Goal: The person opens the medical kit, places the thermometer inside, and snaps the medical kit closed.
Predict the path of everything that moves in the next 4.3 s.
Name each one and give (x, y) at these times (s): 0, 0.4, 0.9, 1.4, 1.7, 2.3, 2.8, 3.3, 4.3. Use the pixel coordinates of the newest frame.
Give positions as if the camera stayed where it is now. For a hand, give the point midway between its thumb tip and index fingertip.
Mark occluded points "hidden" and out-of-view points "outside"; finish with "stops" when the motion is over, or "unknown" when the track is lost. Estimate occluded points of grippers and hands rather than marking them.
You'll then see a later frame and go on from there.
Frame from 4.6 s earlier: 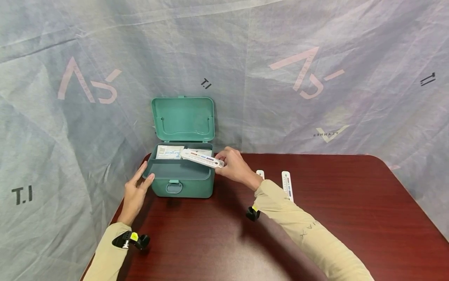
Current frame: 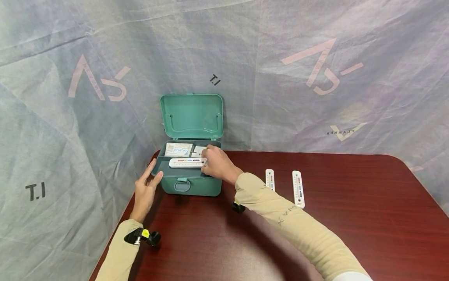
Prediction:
right hand: (204, 163) (206, 164) (207, 166) (207, 167) (206, 166) (205, 165) (205, 159) (209, 158) (220, 158)

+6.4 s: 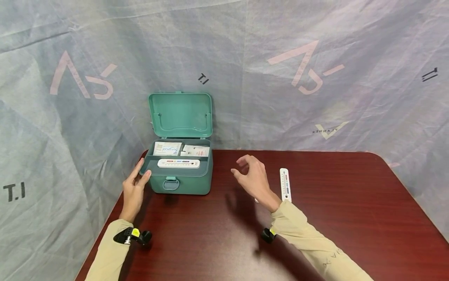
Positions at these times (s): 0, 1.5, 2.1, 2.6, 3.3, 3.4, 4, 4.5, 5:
right hand: (236, 167) (245, 178) (251, 181) (256, 184) (259, 190) stops

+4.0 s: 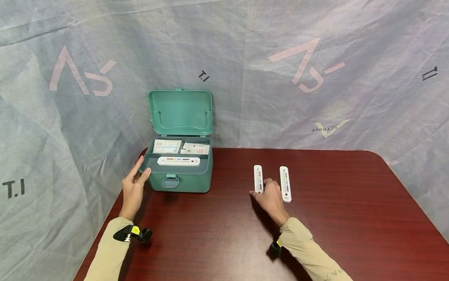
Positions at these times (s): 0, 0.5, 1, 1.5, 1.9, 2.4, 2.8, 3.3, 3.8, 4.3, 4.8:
white thermometer: (259, 182) (257, 181) (255, 181) (254, 180) (253, 178) (249, 177) (246, 176) (245, 174) (244, 173) (241, 171) (238, 170)
right hand: (258, 188) (260, 190) (259, 189) (259, 188) (259, 187) (256, 186) (253, 185) (252, 183) (252, 182) (249, 180) (247, 179)

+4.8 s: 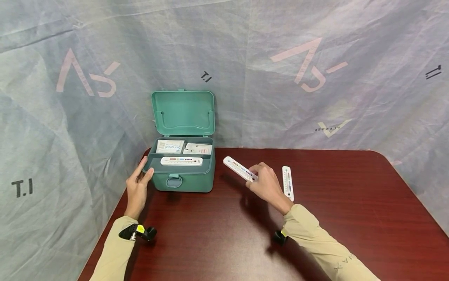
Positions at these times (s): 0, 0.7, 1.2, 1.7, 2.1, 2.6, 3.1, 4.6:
white thermometer: (241, 169) (235, 168) (233, 168) (229, 166) (225, 166) (221, 165) (216, 163) (205, 163)
right hand: (249, 179) (244, 177) (243, 177) (240, 174) (236, 174) (233, 173) (228, 172) (218, 169)

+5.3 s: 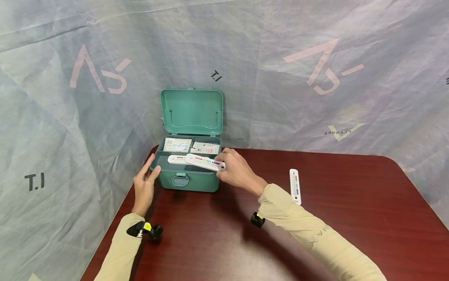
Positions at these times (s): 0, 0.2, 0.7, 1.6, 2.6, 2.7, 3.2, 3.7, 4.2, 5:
white thermometer: (206, 162) (203, 163) (199, 162) (192, 162) (189, 161) (189, 161) (188, 162) stops
right hand: (219, 166) (217, 166) (213, 164) (205, 164) (201, 162) (201, 162) (201, 163) (200, 164) (198, 164) (198, 167)

